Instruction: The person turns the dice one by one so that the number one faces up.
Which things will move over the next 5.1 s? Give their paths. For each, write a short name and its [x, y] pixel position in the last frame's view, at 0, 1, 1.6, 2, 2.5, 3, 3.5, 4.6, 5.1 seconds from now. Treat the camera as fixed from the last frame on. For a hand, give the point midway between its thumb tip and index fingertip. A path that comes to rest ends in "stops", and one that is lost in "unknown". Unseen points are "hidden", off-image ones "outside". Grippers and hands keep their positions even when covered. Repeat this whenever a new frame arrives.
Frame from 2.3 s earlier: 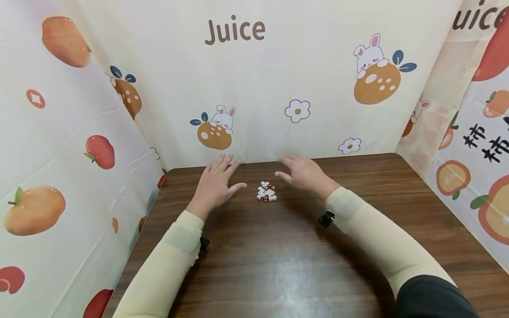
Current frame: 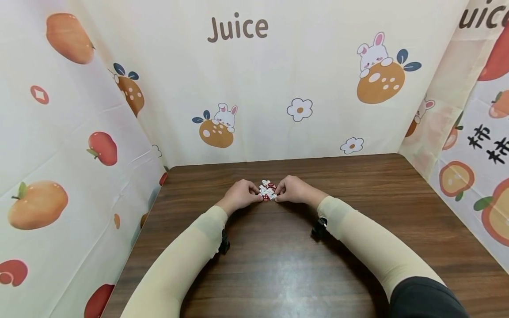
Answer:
small white die: [261, 195] [260, 197] [260, 196] [257, 197] [256, 197] [256, 197] [250, 198] [236, 208] [238, 207]
left hand: [261, 198] [260, 201] [257, 200] [254, 198] [256, 201] [256, 201] [249, 203] [235, 212] [237, 210]

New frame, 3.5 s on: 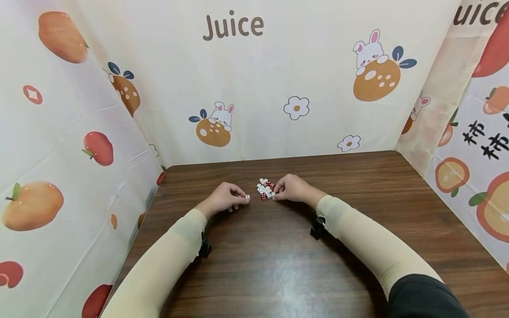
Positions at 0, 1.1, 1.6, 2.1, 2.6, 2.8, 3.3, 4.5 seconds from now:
small white die: [247, 197] [233, 207] stops
left hand: [247, 202] [233, 211] stops

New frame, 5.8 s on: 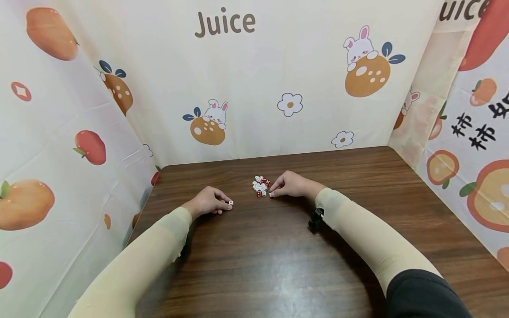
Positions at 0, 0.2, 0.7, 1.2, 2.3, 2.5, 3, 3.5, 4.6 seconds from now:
small white die: [271, 194] [271, 194] [270, 194] [270, 194] [242, 203] [238, 202] stops
right hand: [271, 195] [271, 196] [271, 198] [271, 199] [243, 208] [239, 208] [237, 208] [236, 207] [263, 190]

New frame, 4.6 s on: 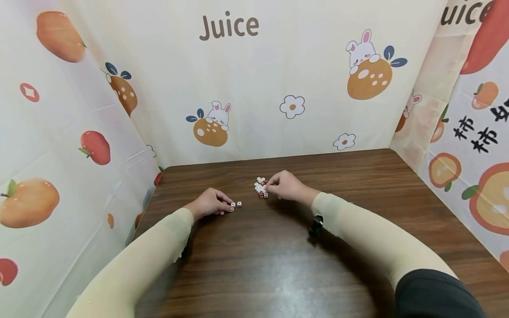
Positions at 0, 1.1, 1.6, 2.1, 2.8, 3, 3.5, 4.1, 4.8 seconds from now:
small white die: [266, 195] [266, 195] [267, 194] [267, 194] [267, 194] [268, 194] [268, 195] [257, 200] [247, 203]
right hand: [266, 191] [270, 196] [271, 196] [273, 196] [269, 197] [269, 198] [269, 199] [257, 204] [246, 207]

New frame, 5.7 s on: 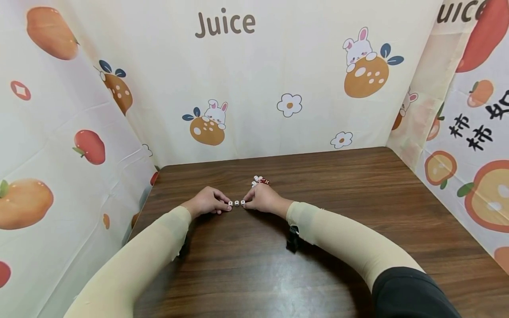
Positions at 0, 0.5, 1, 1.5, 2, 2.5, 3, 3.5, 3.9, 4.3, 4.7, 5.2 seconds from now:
right hand: [242, 207] [249, 195] [265, 185] [264, 186] [265, 186] [270, 190] [274, 191] [269, 188] [267, 191] [267, 192] [268, 193] [264, 196]

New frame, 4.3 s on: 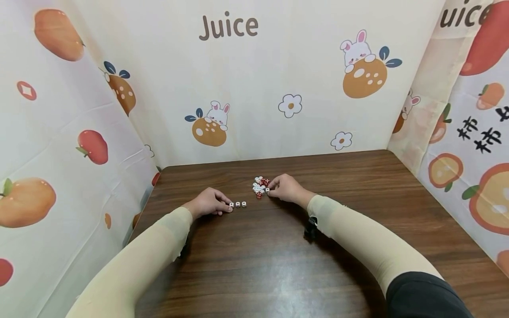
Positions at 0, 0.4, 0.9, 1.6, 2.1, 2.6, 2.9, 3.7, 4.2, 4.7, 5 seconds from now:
small white die: [267, 190] [268, 190] [264, 193] [257, 199] [252, 201] stops
right hand: [268, 194] [269, 194] [265, 198] [257, 204] [252, 205] [251, 206] [251, 207] [262, 192] stops

